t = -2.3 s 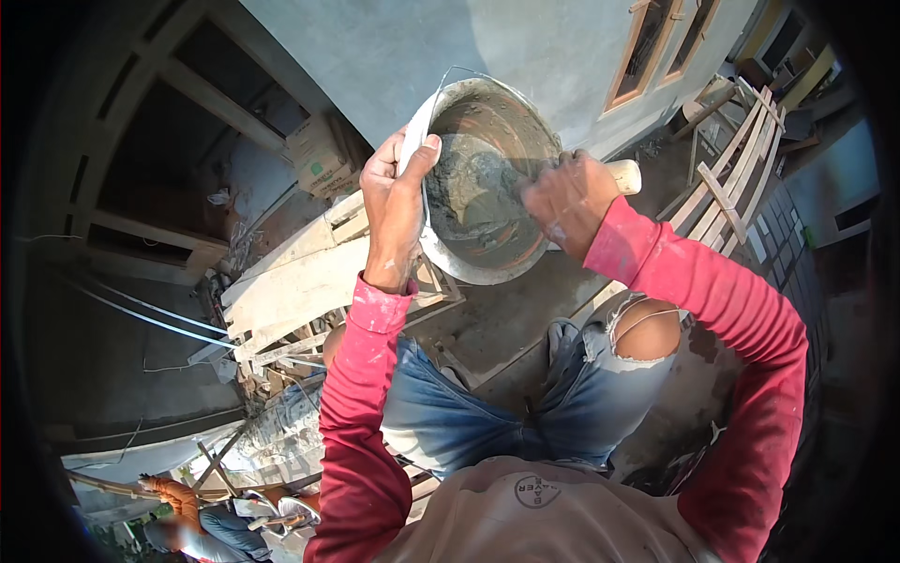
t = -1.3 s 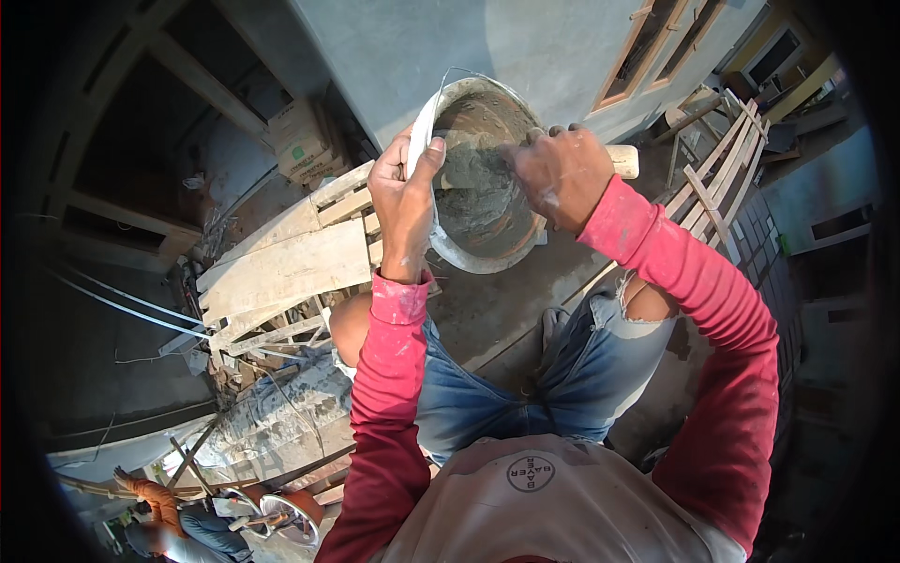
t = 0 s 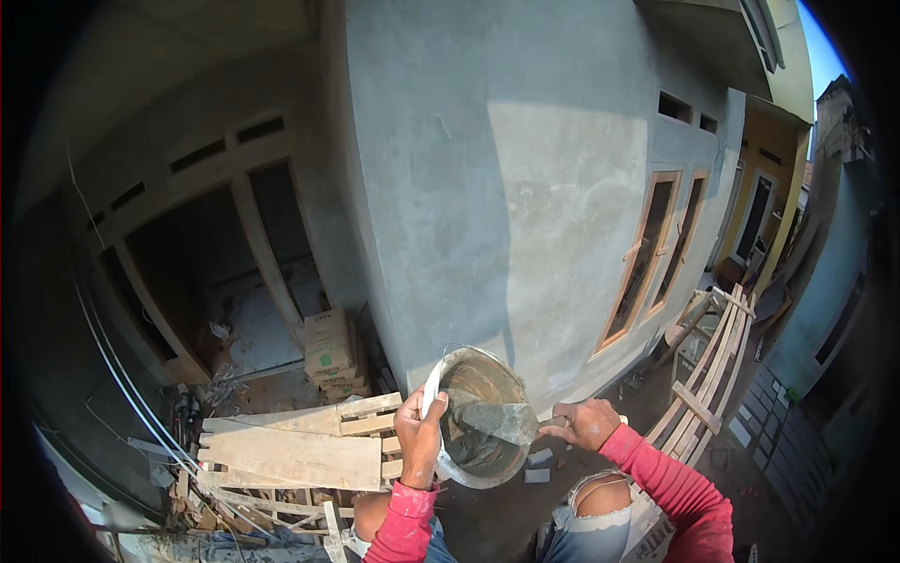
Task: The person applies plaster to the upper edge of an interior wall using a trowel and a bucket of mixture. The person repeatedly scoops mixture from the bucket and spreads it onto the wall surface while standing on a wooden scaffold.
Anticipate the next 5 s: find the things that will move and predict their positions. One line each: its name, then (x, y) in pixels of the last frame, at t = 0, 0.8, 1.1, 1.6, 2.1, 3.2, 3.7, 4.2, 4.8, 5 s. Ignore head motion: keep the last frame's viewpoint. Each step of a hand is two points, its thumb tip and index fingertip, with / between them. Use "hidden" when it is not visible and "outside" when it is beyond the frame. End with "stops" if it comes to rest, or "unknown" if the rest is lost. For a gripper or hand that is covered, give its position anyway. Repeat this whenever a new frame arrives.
mortar-stained plastic bucket with wire handle: (477, 414) (423, 358) (347, 263) (356, 186) (391, 207) (340, 154) (352, 166) (348, 136) (363, 160) (360, 160)
metal trowel with wooden handle: (527, 424) (518, 291) (475, 70) (502, 137) (468, 276) (455, 163) (456, 270) outside (462, 247) (474, 273)
left hand: (442, 395)/(439, 386) (375, 354)/(379, 377) (311, 263)/(313, 297) (326, 190)/(314, 224) (376, 213)/(365, 234) (318, 166)/(297, 196) (327, 176)/(313, 205) (322, 145)/(319, 168) (383, 160)/(347, 194) (355, 168)/(329, 201)
right hand: (544, 432)/(559, 417) (541, 288)/(558, 274) (497, 54)/(513, 57) (542, 111)/(544, 100) (486, 271)/(497, 253) (488, 148)/(490, 135) (488, 258)/(499, 247) outside (480, 256)/(461, 236) (504, 266)/(521, 249)

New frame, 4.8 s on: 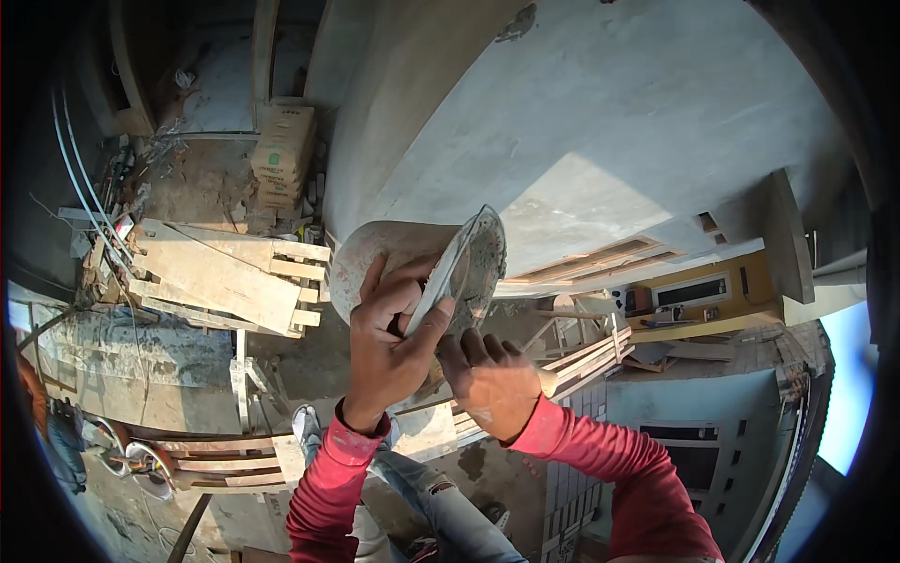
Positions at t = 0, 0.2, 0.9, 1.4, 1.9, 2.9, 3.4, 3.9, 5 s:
mortar-stained plastic bucket with wire handle: (429, 274) (427, 284) (399, 290) (378, 330) (420, 353) (328, 520) (382, 495) (492, 409) (488, 357)
metal trowel with wooden handle: (453, 352) (449, 363) (690, 193) (440, 364) (394, 404) (574, 144) (517, 439) (490, 462) (512, 371)
left hand: (445, 302)/(405, 327) (420, 298)/(389, 327) (373, 289)/(368, 317) (356, 343)/(341, 354) (383, 356)/(362, 363) outside outside (463, 443)/(450, 485) (427, 386)/(430, 436)
right hand: (459, 366)/(457, 346) (466, 382)/(482, 366) (714, 230)/(727, 239) (458, 402)/(460, 392) (399, 434)/(399, 427) (604, 121)/(563, 82) (540, 460)/(533, 476) (504, 479)/(489, 481) (537, 372)/(535, 345)

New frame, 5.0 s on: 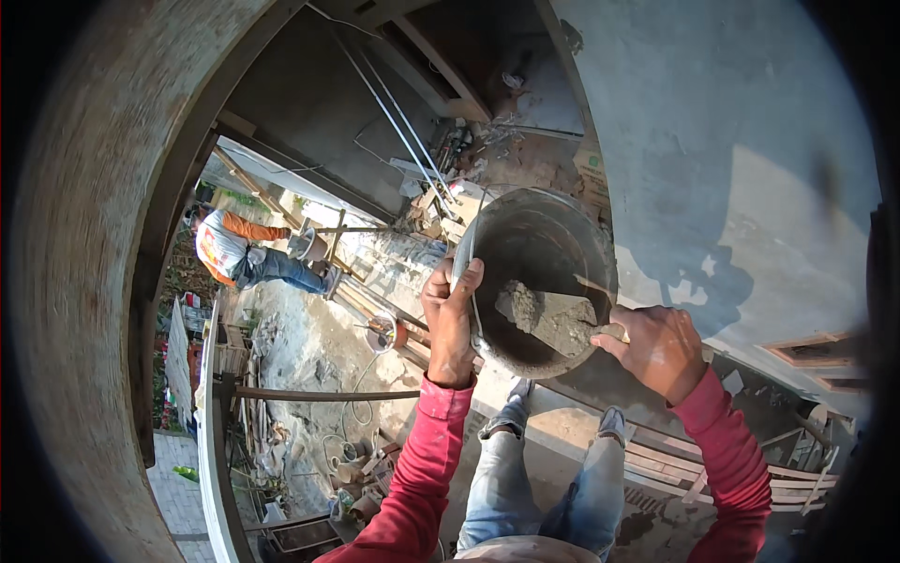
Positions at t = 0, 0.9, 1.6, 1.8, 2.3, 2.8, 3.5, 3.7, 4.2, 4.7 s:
mortar-stained plastic bucket with wire handle: (537, 281) (561, 255) (578, 255) (572, 251) (555, 259) (590, 265) (578, 265) (541, 257) (515, 273) (498, 290)
metal trowel with wooden handle: (579, 327) (687, 234) (610, 292) (644, 272) (684, 212) (691, 302) (658, 275) (667, 219) (709, 125) outside
left hand: (475, 261)/(462, 287) (483, 222)/(483, 231) (513, 226)/(503, 253) (492, 223)/(489, 234) (470, 235)/(473, 231) (552, 240)/(527, 276) (532, 243)/(531, 258) (510, 243)/(505, 261) (487, 267)/(481, 286) (470, 282)/(460, 304)
right hand: (598, 341)/(622, 327) (735, 249)/(745, 228) (636, 305)/(654, 284) (672, 287)/(691, 261) (728, 234)/(753, 222) (641, 301)/(647, 296) (688, 296)/(708, 288) (685, 233)/(707, 227) (728, 140)/(760, 150) outside

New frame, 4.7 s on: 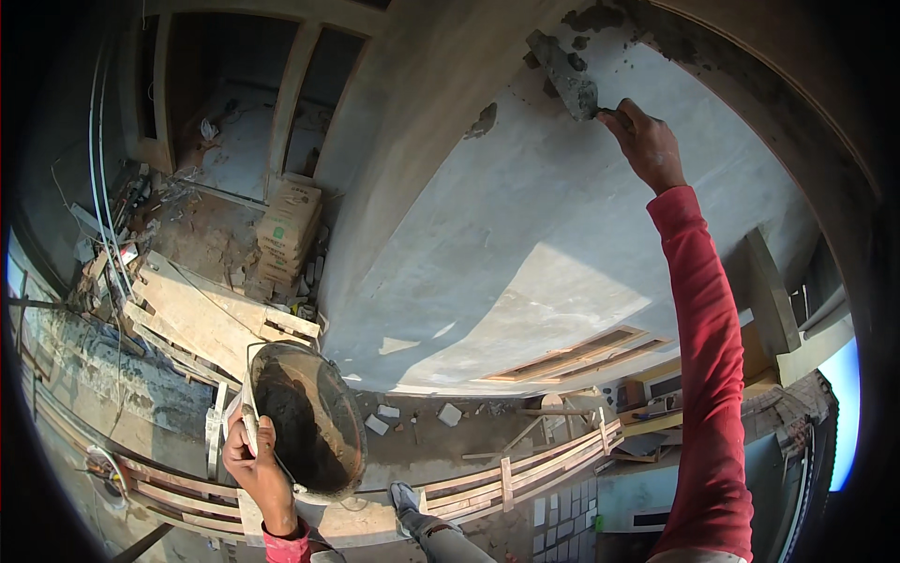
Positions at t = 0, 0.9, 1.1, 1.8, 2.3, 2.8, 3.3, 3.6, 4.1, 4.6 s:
mortar-stained plastic bucket with wire handle: (305, 419) (353, 389) (344, 396) (354, 356) (354, 387) (380, 402) (424, 439) (430, 429) (416, 358) (431, 369)
metal trowel with wooden handle: (582, 99) (483, 278) (523, 168) (455, 340) (467, 431) (471, 469) (466, 482) (439, 483) (429, 436) (388, 435)
left hand: (263, 418)/(258, 451) (332, 393)/(334, 423) (324, 401)/(320, 435) (325, 353)/(313, 386) (419, 417)/(395, 429) (431, 411)/(403, 426) (446, 442)/(442, 441) (429, 430)/(411, 434) (417, 392)/(398, 385) (421, 353)/(401, 353)
right hand: (604, 118)/(621, 122) (512, 298)/(520, 294) (544, 184)/(561, 185) (487, 362)/(493, 350) (421, 469)/(416, 453) (468, 473)/(480, 470) (481, 498)/(482, 491) (459, 508)/(462, 493) (431, 469)/(441, 447) (387, 450)/(401, 467)

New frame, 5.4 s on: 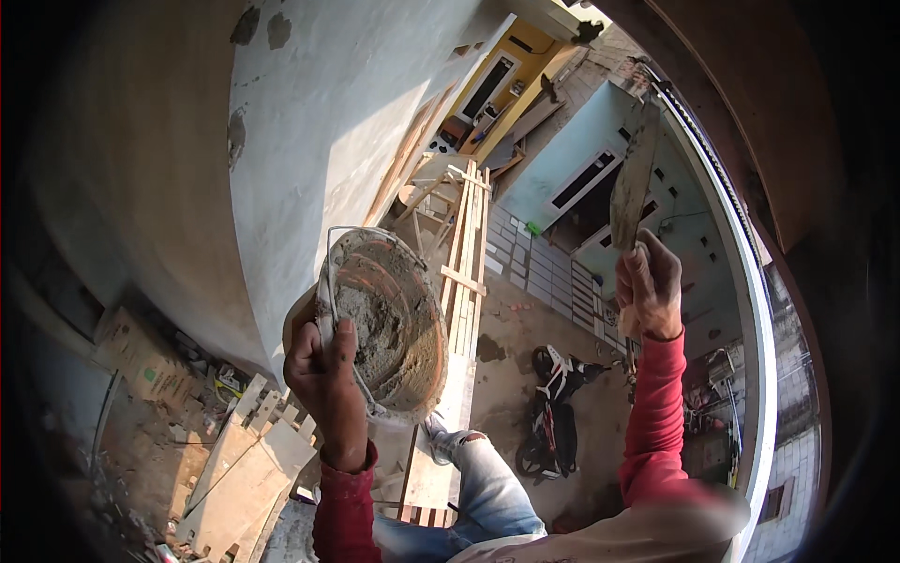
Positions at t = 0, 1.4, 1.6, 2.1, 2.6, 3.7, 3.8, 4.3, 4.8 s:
mortar-stained plastic bucket with wire handle: (377, 324) (389, 303) (409, 306) (452, 319) (497, 337) (526, 326) (534, 328) (551, 337) (517, 341)
metal trowel with wooden handle: (630, 218) (540, 313) (503, 323) (471, 376) (609, 296) (567, 378) (591, 369) (582, 337) (538, 390)
left hand: (348, 323)/(334, 355) (364, 296)/(351, 327) (394, 289)/(361, 331) (449, 313)/(430, 340) (446, 304)/(439, 323) (471, 287)/(466, 303) (477, 282)/(475, 292) (545, 304)/(516, 338) (542, 329)/(518, 353)
right hand: (608, 255)/(610, 273) (546, 333)/(557, 343) (536, 337)/(545, 333) (484, 390)/(502, 383) (640, 291)/(651, 293) (593, 393)/(601, 382) (619, 376)/(625, 364) (602, 360)/(608, 348) (543, 403)/(559, 392)

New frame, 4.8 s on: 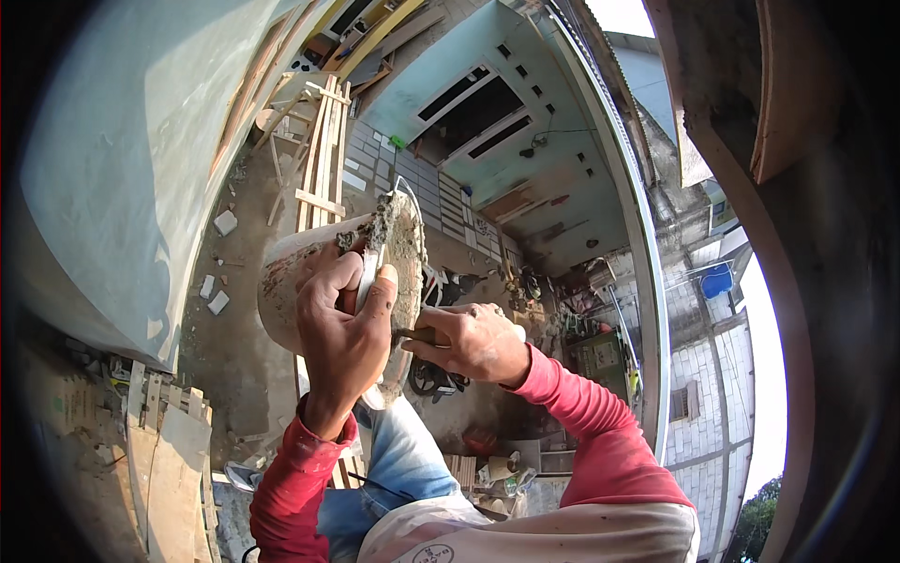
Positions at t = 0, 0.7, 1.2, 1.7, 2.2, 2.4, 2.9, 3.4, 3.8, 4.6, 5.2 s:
mortar-stained plastic bucket with wire handle: (354, 289) (394, 300) (309, 293) (370, 291) (418, 293) (430, 301) (438, 297) (428, 305) (391, 306) (345, 284) (375, 293)
metal trowel with wooden handle: (404, 335) (473, 347) (473, 350) (481, 271) (582, 209) (626, 174) (640, 185) (552, 286) (518, 355) (467, 303) (450, 299)
left hand: (386, 268)/(359, 305) (336, 254)/(304, 308) (381, 285)/(358, 322) (292, 254)/(265, 310) (358, 251)/(325, 310) (375, 259)/(341, 315) (382, 254)/(341, 311) (379, 262)/(341, 320) (464, 325)/(434, 357) (280, 257)/(261, 324) (396, 297)/(367, 340)
right hand: (412, 351)/(429, 333) (485, 364)/(498, 378) (387, 367)/(391, 348) (520, 278)/(528, 265) (596, 233)/(610, 244) (637, 198)/(648, 210) (651, 215)/(661, 222) (578, 328)/(592, 314) (449, 356)/(449, 329) (505, 319)/(520, 302) (466, 328)/(472, 312)

